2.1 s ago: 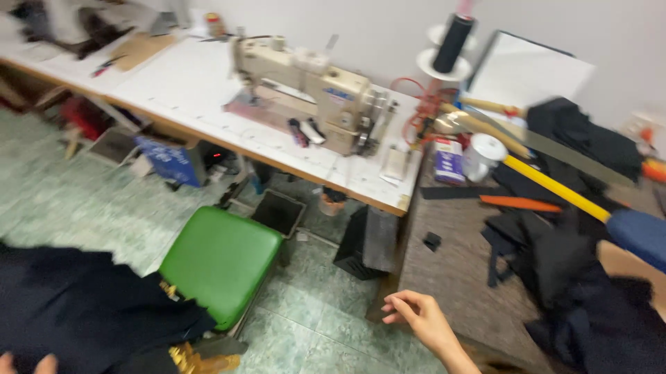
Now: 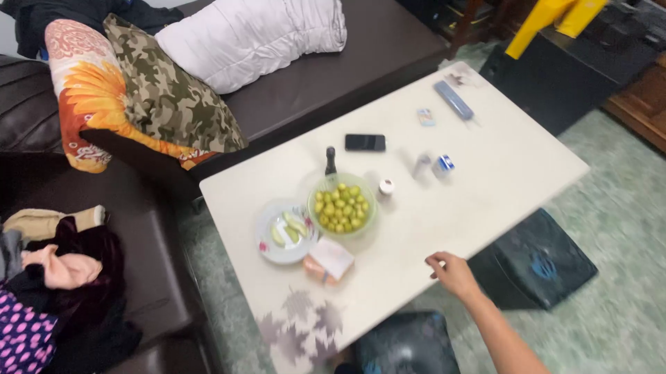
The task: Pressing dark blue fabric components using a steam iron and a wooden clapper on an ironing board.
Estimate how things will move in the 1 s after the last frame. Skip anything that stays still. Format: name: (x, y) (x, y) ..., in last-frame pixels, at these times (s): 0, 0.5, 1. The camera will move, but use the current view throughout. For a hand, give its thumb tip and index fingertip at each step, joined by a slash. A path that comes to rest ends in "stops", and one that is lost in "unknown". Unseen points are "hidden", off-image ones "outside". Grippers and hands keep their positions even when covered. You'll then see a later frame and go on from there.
orange packet with white paper: (329, 261) (327, 258) (341, 228)
right hand: (428, 261)/(426, 265) (340, 263)/(342, 260) (357, 250)/(363, 253)

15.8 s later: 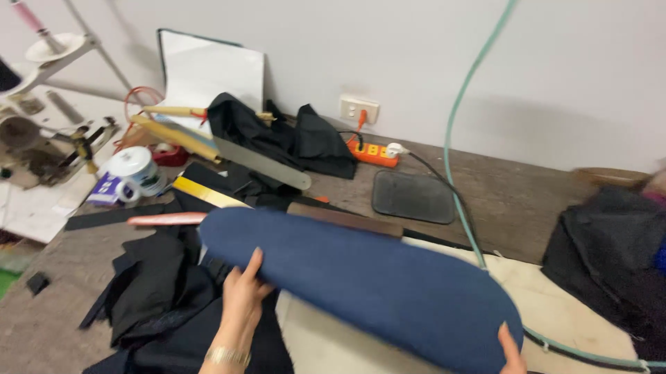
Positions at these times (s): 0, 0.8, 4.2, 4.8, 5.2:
blue padded sleeve board: (364, 286) (335, 238) stops
dark blue fabric piece: (193, 348) (195, 368) hidden (142, 235) (142, 235)
narrow dark fabric strip: hidden hidden (170, 280) (348, 353) (374, 367)
left hand: (256, 250)/(256, 253) outside unknown
right hand: (500, 311)/(492, 304) outside/(320, 372) (217, 257)/(215, 253) outside outside

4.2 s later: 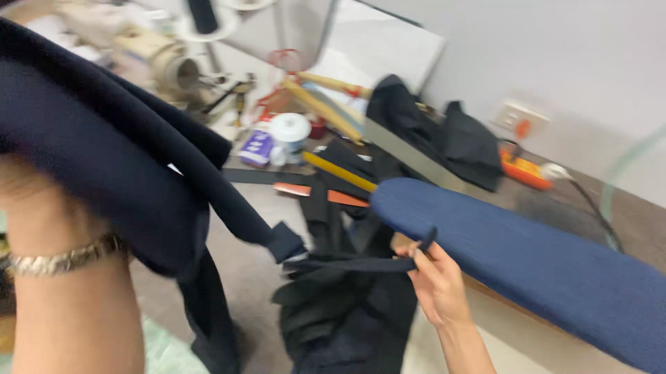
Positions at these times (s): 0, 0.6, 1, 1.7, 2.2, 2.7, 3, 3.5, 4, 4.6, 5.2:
narrow dark fabric strip: (359, 264) outside outside outside outside outside outside outside outside outside outside
right hand: (414, 255)/(410, 249) outside outside outside outside outside outside outside outside outside outside

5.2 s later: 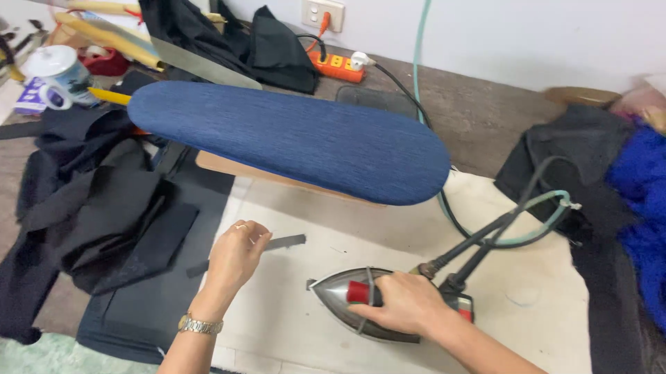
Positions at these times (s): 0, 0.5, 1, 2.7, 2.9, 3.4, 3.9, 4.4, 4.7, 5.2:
blue padded sleeve board: (291, 140) (291, 140) (291, 140) (270, 197) (270, 151) (279, 128) stops
dark wooden clapper: hidden hidden hidden (379, 77) (434, 174) (371, 298) (330, 223) (322, 222) stops
steam iron: (385, 304) (523, 349) (539, 344) stops
narrow dark fabric strip: (345, 290) (361, 293) (361, 293) (361, 293) (361, 293) (361, 293) (361, 293) (366, 295) (364, 301) (368, 301)
narrow dark fabric strip: (255, 249) (255, 249) (255, 249) (255, 249) (255, 249) (255, 249) (205, 231) (207, 241) stops
left hand: (268, 236)/(265, 240) (299, 253)/(298, 255) (294, 177)/(301, 177) (298, 217)/(299, 205) (303, 174)/(300, 165) (295, 178)/(298, 177) (207, 242)/(200, 228) (373, 304)/(374, 289) (372, 307)/(370, 298) (362, 302)/(366, 288)
right hand: (351, 307)/(391, 304) (505, 320)/(524, 339) (476, 302)/(479, 302) (394, 123)/(411, 95) (434, 221)/(454, 187) (378, 318)/(383, 290) (338, 243)/(347, 221) (414, 304)/(414, 293) (411, 315)/(412, 312) (422, 321)/(422, 320)

